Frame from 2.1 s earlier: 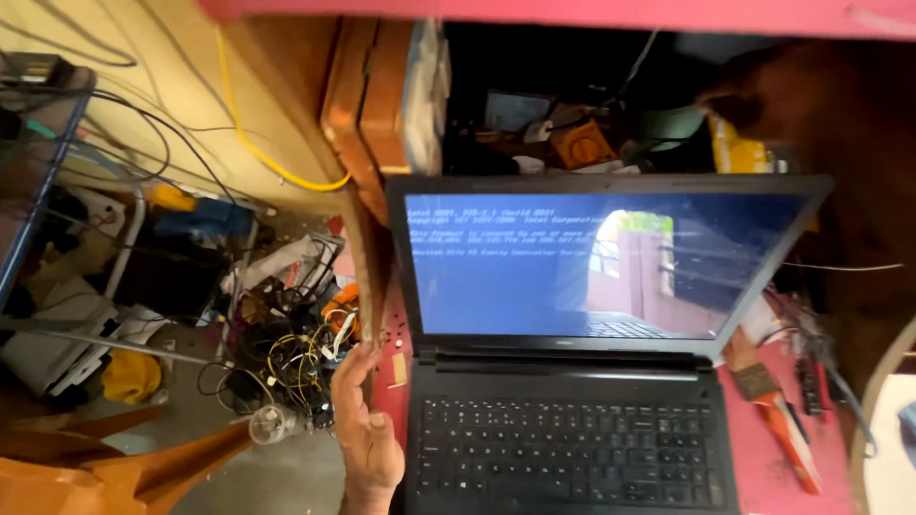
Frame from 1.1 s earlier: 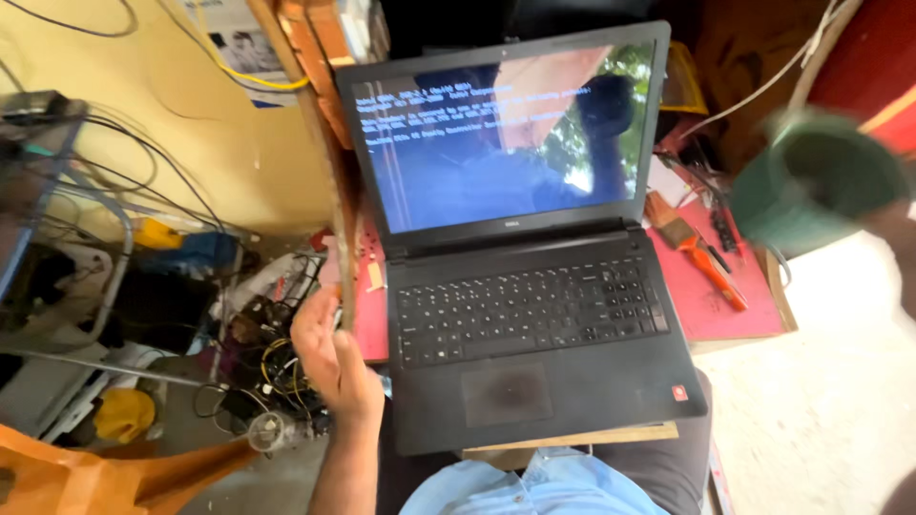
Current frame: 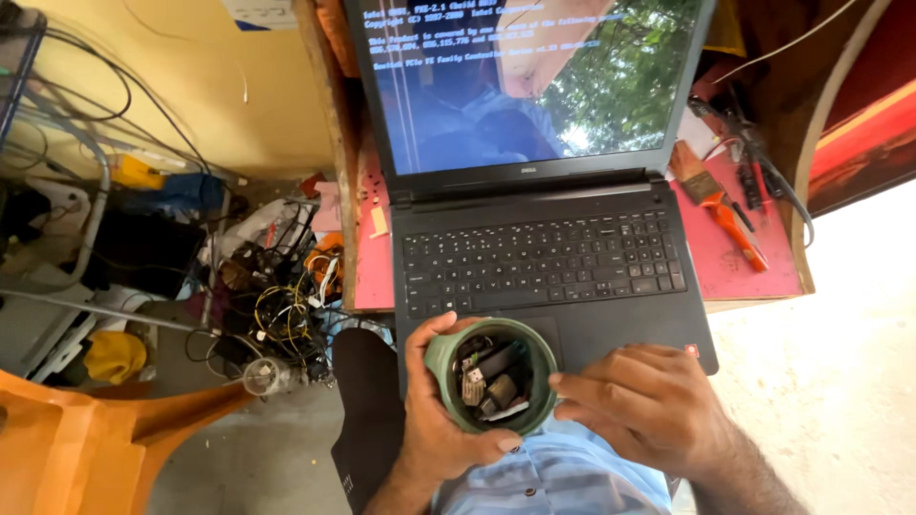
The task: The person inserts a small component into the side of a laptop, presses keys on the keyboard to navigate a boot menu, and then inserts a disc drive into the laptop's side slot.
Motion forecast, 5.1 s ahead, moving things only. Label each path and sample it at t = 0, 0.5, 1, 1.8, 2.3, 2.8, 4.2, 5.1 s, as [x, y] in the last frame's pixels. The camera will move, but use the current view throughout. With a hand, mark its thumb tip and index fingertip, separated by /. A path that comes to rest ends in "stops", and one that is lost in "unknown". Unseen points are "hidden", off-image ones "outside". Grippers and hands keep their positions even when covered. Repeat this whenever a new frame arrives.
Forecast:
green plastic cup: [494, 376] [503, 364] [511, 366] [502, 366] [502, 364] [509, 364] [480, 364] [459, 382]
left hand: [517, 442]/[450, 316] [530, 461]/[450, 318] [544, 460]/[466, 324] [542, 455]/[459, 328] [533, 459]/[456, 324] [534, 459]/[459, 321] [514, 448]/[442, 319] [503, 467]/[452, 337]
right hand: [558, 416]/[560, 378] [562, 351]/[563, 338] [561, 400]/[518, 358] [546, 378]/[536, 361] [575, 389]/[529, 368] [592, 414]/[541, 381] [521, 385]/[502, 372] [545, 389]/[542, 384]

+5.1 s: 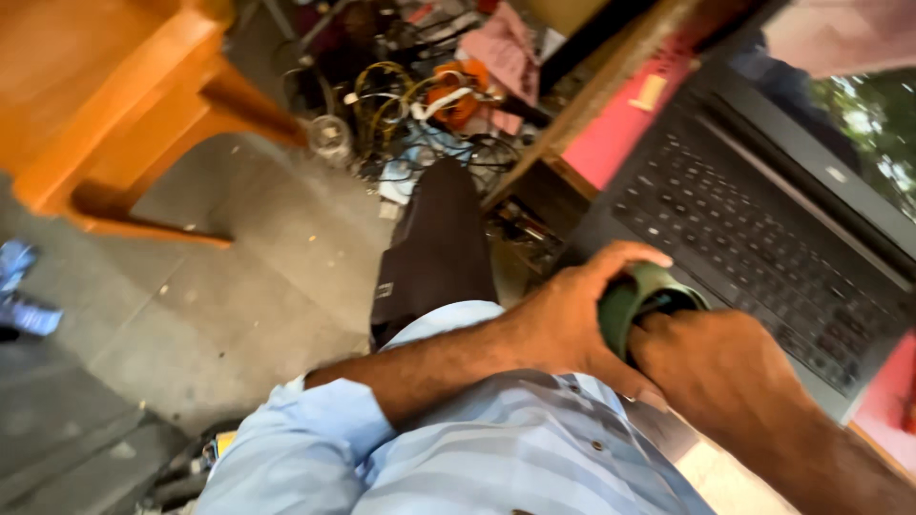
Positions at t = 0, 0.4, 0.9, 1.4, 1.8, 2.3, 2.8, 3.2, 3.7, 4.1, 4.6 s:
green plastic cup: [644, 305] [629, 320] [678, 317] [860, 358] outside outside hidden hidden hidden hidden hidden
small silver USB flash drive: hidden hidden hidden hidden hidden hidden hidden outside [868, 445] [865, 433] [853, 412]
left hand: [646, 403]/[658, 261] [639, 411]/[649, 270] [685, 393]/[664, 259] [832, 390]/[815, 286] outside [643, 287]/[618, 189] [612, 233]/[595, 151] [650, 147]/[637, 75] [621, 124]/[621, 60] [627, 140]/[629, 77] [625, 135]/[631, 72]
right hand: [671, 365]/[667, 359] [654, 374]/[653, 369] [802, 425]/[810, 410] [871, 480]/[901, 430] outside outside outside [835, 431]/[852, 420] [788, 427]/[809, 418] [801, 420]/[808, 408] [800, 406]/[795, 390]

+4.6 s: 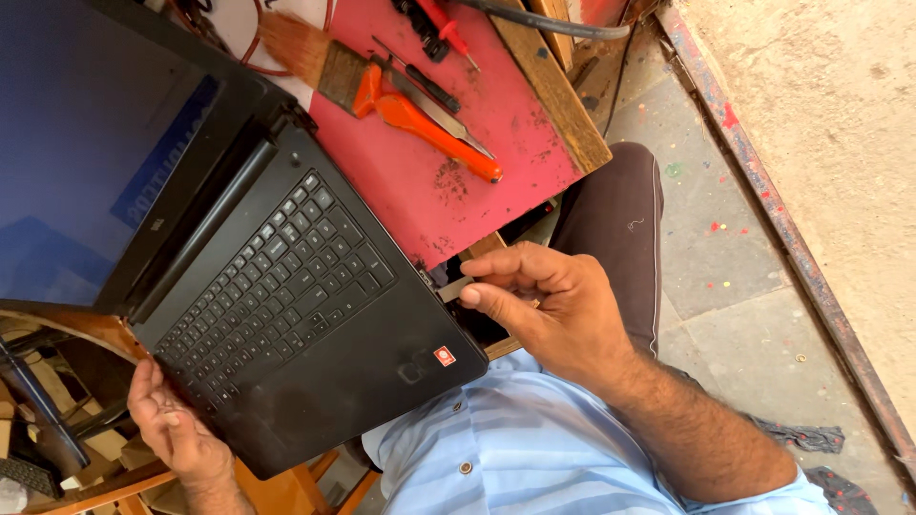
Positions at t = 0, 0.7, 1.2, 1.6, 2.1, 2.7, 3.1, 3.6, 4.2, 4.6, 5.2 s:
small silver USB flash drive: [457, 289] [457, 278] [444, 283] [449, 280] [463, 269] [461, 277] [459, 284] [457, 294] stops
left hand: [170, 408]/[146, 360] [176, 408]/[154, 359] [169, 409]/[152, 358] [158, 409]/[144, 356] [157, 422]/[124, 373] [331, 456]/[246, 404] [343, 453]/[258, 404] [320, 468]/[229, 417] [158, 443]/[138, 388] [169, 424]/[170, 384] [169, 418]/[172, 378]
right hand: [474, 299]/[469, 278] [476, 277]/[470, 264] [466, 268]/[468, 278] [465, 262]/[476, 281] [478, 259]/[481, 265] [427, 268]/[434, 252] [334, 298]/[289, 234] [310, 345]/[255, 253] [309, 348]/[264, 278] [306, 355]/[259, 280] [303, 351]/[275, 262]

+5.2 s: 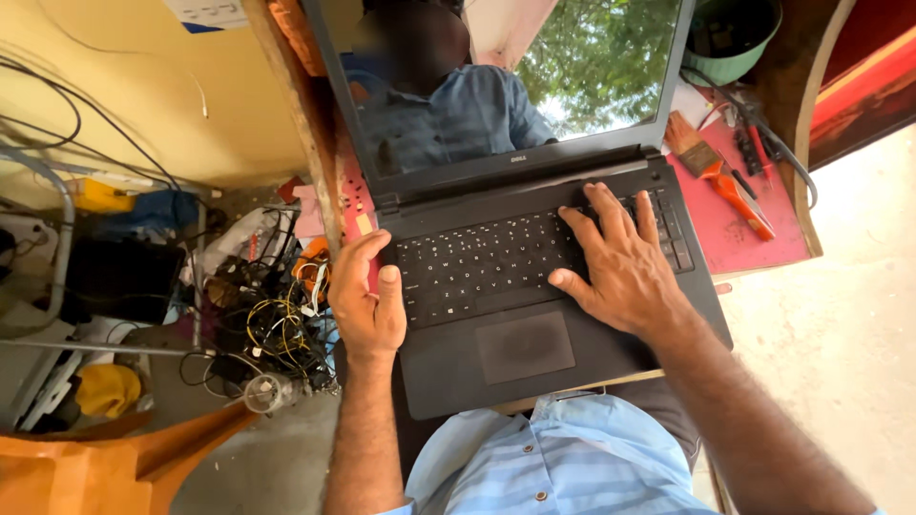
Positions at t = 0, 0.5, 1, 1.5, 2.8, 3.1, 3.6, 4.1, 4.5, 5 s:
left hand: [395, 263]/[385, 235] [405, 259]/[394, 237] [404, 258]/[394, 240] [404, 259]/[394, 242] [301, 284]/[303, 237] [306, 287]/[312, 241] [318, 292]/[328, 250] [319, 290]/[329, 247] [311, 288]/[327, 239] [307, 283]/[328, 225]
right hand: [548, 277]/[571, 208] [555, 277]/[579, 210] [557, 273]/[577, 210] [556, 272]/[578, 209] [548, 264]/[566, 206] [547, 263]/[569, 203] [549, 263]/[572, 202] [548, 259]/[571, 203] [552, 257]/[573, 204] [561, 261]/[579, 209]

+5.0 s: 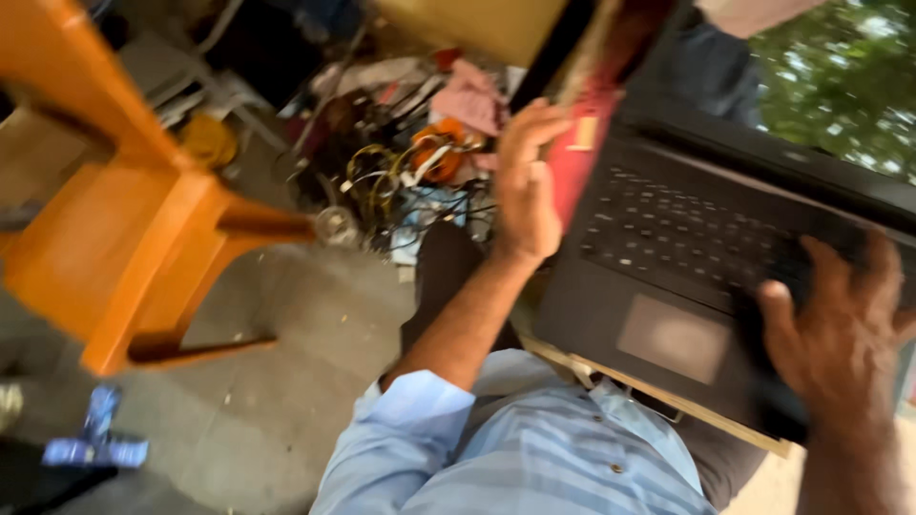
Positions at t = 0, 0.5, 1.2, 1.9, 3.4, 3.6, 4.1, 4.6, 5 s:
left hand: [532, 167]/[564, 122] [534, 169]/[559, 126] [517, 176]/[539, 139] [522, 177]/[542, 143] [530, 169]/[548, 143] [535, 166]/[553, 140] [544, 155]/[557, 127] [576, 140]/[580, 130] [579, 144]/[583, 135]
right hand: [764, 284]/[815, 244] [761, 280]/[808, 237] [740, 274]/[792, 229] [742, 281]/[802, 233] [742, 284]/[801, 233] [752, 287]/[827, 227] [763, 351]/[869, 306] [739, 351]/[798, 315] [768, 361]/[864, 325]

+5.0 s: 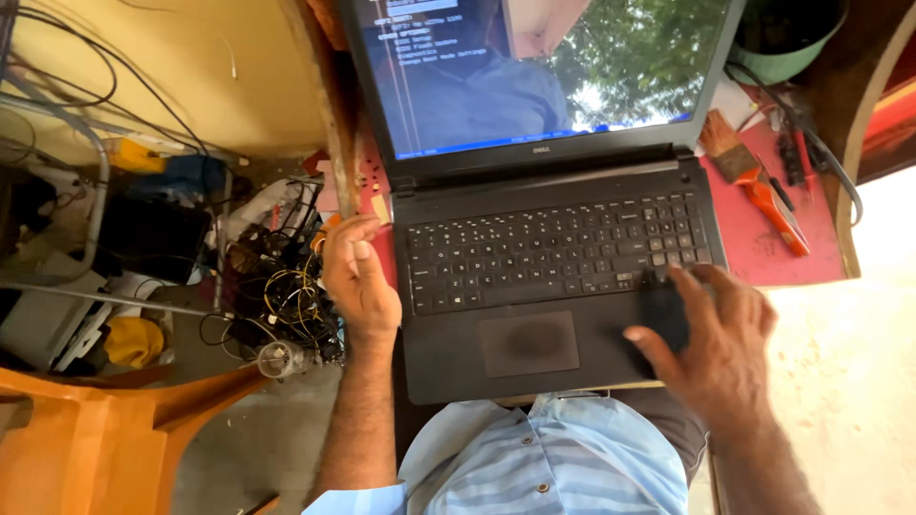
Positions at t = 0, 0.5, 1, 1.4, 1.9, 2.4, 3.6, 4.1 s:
right hand: [627, 332]/[679, 266] [653, 326]/[726, 253] [658, 324]/[736, 248] [656, 327]/[731, 250] [652, 322]/[725, 245] [657, 316]/[743, 235] [654, 324]/[722, 249] unknown

